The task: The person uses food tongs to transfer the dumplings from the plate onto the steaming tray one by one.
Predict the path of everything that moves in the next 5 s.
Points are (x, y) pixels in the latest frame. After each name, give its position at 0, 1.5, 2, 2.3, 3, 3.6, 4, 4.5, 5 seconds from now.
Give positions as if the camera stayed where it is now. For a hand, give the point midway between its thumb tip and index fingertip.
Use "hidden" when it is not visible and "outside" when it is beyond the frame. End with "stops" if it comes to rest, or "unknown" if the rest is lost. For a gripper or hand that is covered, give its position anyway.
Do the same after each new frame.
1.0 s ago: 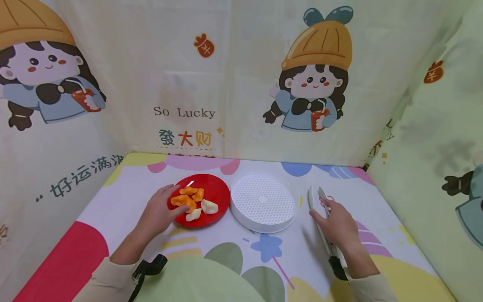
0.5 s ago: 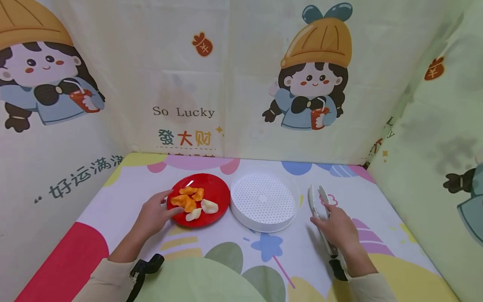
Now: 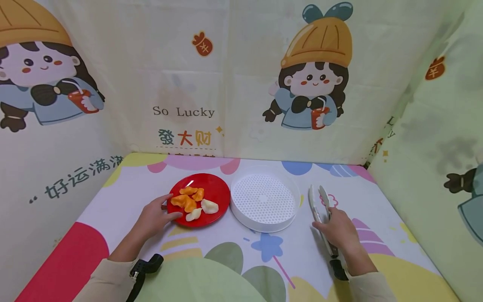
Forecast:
metal food tongs with white tips: (324, 216) (325, 203) (309, 196) (295, 197) (264, 205) (247, 206) (239, 206) (233, 205) (229, 205)
right hand: (323, 219) (331, 211) (317, 206) (304, 206) (274, 211) (255, 213) (248, 212) (241, 214) (238, 215)

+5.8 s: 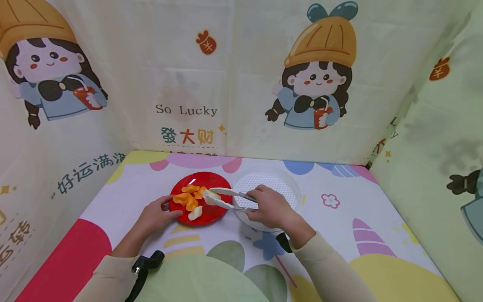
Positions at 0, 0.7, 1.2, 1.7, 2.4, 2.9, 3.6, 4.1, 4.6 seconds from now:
metal food tongs with white tips: (235, 200) (268, 191) (288, 188) (301, 188) (303, 189) (303, 189) (282, 195) (259, 206) (243, 214)
white dumpling: (211, 196) (241, 181) (263, 176) (276, 174) (279, 176) (275, 183) stops
right hand: (246, 208) (277, 197) (297, 195) (309, 197) (312, 198) (311, 198) (291, 203) (269, 213) (252, 221)

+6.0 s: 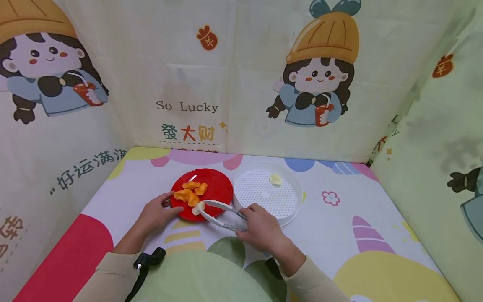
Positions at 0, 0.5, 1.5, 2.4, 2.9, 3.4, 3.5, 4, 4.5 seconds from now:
metal food tongs with white tips: (229, 217) (235, 214) (227, 216) (230, 214) (233, 209) (248, 197) (252, 195) (277, 184) (282, 184)
white dumpling: (198, 208) (202, 207) (204, 206) (206, 205) (207, 198) (220, 182) (224, 179) (254, 170) (262, 172)
right hand: (238, 228) (242, 225) (235, 228) (237, 226) (240, 220) (255, 205) (259, 202) (284, 193) (291, 194)

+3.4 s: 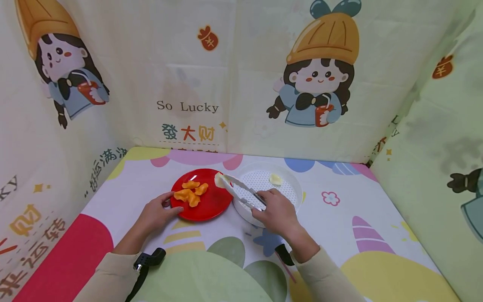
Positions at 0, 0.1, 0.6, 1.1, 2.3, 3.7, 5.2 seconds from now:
metal food tongs with white tips: (248, 195) (252, 193) (277, 182) (282, 183) (281, 182) (229, 206) (218, 213)
white dumpling: (220, 180) (225, 178) (254, 169) (262, 171) (263, 176) stops
right hand: (255, 203) (259, 200) (284, 192) (292, 193) (289, 192) (238, 217) (225, 224)

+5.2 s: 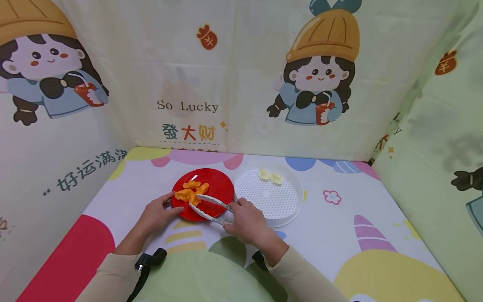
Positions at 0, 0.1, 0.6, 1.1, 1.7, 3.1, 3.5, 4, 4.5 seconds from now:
metal food tongs with white tips: (219, 212) (218, 212) (220, 211) (217, 211) (222, 209) (240, 193) (258, 188) (277, 185) (279, 184)
orange dumpling: (194, 199) (194, 199) (195, 197) (194, 198) (197, 196) (211, 178) (230, 171) (250, 168) (254, 169)
right hand: (226, 224) (225, 224) (226, 222) (225, 222) (228, 221) (248, 203) (266, 196) (284, 193) (286, 193)

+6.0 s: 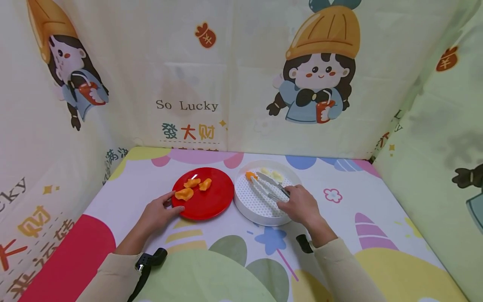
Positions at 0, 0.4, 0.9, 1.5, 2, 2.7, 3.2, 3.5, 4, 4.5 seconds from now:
metal food tongs with white tips: (272, 190) (272, 187) (251, 187) (226, 188) (222, 187) (223, 190) (226, 190) (223, 193) (218, 199) (224, 193)
orange dumpling: (205, 184) (205, 184) (205, 184) (205, 184) (205, 184) (204, 187) (193, 200) (193, 200) (195, 198) (199, 194)
right hand: (283, 198) (282, 196) (260, 197) (236, 200) (230, 198) (231, 202) (232, 201) (230, 204) (227, 210) (231, 203)

